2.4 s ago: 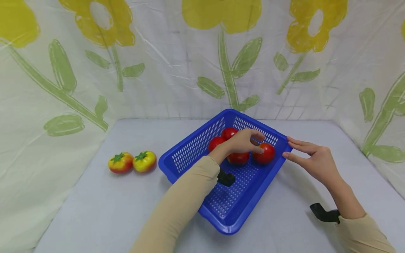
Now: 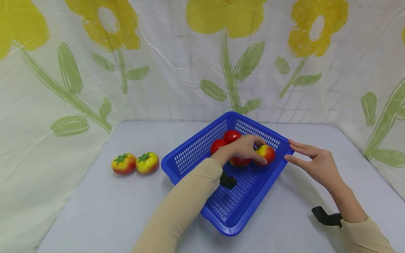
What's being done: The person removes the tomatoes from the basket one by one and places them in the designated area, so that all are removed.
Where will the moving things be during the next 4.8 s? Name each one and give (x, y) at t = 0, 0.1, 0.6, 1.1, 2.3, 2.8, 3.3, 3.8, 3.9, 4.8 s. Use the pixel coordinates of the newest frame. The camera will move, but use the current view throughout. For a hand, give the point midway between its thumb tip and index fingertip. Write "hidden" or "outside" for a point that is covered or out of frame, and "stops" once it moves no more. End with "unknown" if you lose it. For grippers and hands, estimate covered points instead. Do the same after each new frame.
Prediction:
red and yellow tomato: (265, 155) (265, 155) (266, 152) (267, 146) (266, 142) (265, 140) (237, 139) (199, 140) (194, 140) (133, 144)
left hand: (265, 153) (264, 153) (266, 151) (266, 145) (267, 140) (267, 140) (240, 140) (201, 138) (196, 138) (131, 142)

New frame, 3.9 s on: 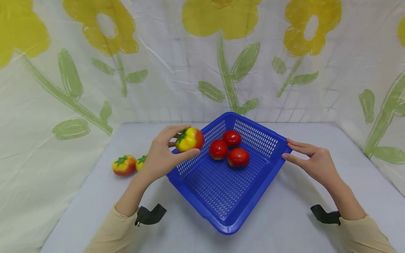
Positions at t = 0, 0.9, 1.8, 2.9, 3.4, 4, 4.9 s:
red and yellow tomato: (190, 141) (131, 145) (96, 161) (101, 168) stops
left hand: (192, 139) (130, 143) (95, 158) (97, 167) (98, 167) (98, 166) (98, 164)

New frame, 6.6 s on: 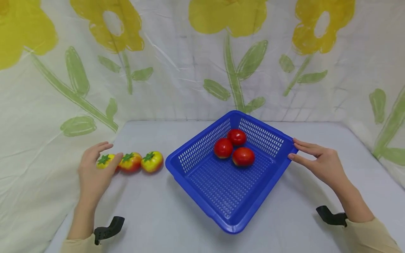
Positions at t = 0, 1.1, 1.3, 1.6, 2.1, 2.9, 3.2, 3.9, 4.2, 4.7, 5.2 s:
red and yellow tomato: (244, 157) (244, 157) (244, 157) (244, 157) (244, 157) (249, 160) (249, 160) (251, 161) (251, 160) (251, 161) (253, 157)
left hand: (115, 150) (229, 141) (237, 141) (246, 145) (248, 150) (250, 157) stops

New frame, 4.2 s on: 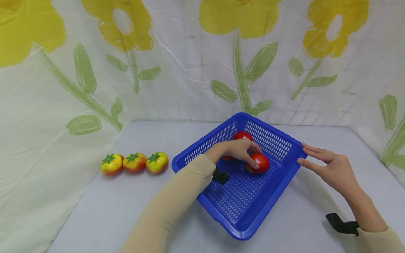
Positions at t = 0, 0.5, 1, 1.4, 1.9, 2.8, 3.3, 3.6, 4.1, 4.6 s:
red and yellow tomato: (258, 164) (258, 165) (260, 161) (260, 157) (261, 156) (261, 154) (261, 152) (260, 152) (260, 148) (261, 143)
left hand: (258, 160) (258, 161) (259, 159) (261, 155) (261, 153) (262, 152) (263, 150) (262, 148) (262, 145) (260, 140)

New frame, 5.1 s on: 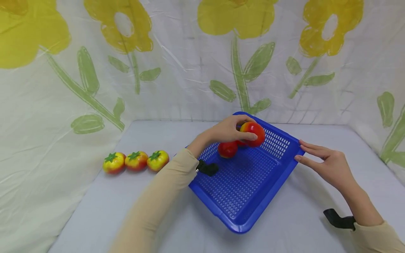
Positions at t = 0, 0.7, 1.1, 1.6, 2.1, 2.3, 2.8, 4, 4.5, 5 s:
red and yellow tomato: (252, 134) (224, 128) (196, 134) (162, 151) (150, 165) (150, 169) (150, 178) (153, 184) (152, 184) (150, 184)
left hand: (254, 132) (225, 125) (195, 130) (161, 146) (151, 163) (151, 169) (152, 179) (148, 183) (147, 182) (145, 181)

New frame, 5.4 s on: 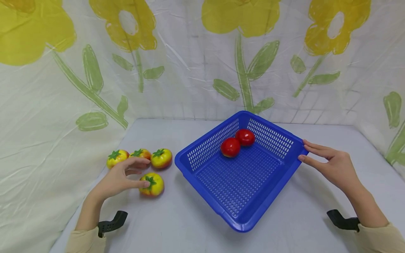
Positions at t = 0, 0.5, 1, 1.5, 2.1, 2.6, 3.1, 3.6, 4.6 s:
left hand: (146, 173) (145, 171) (144, 170) (144, 169) (145, 165) (162, 153) (202, 143) (228, 140) (238, 140)

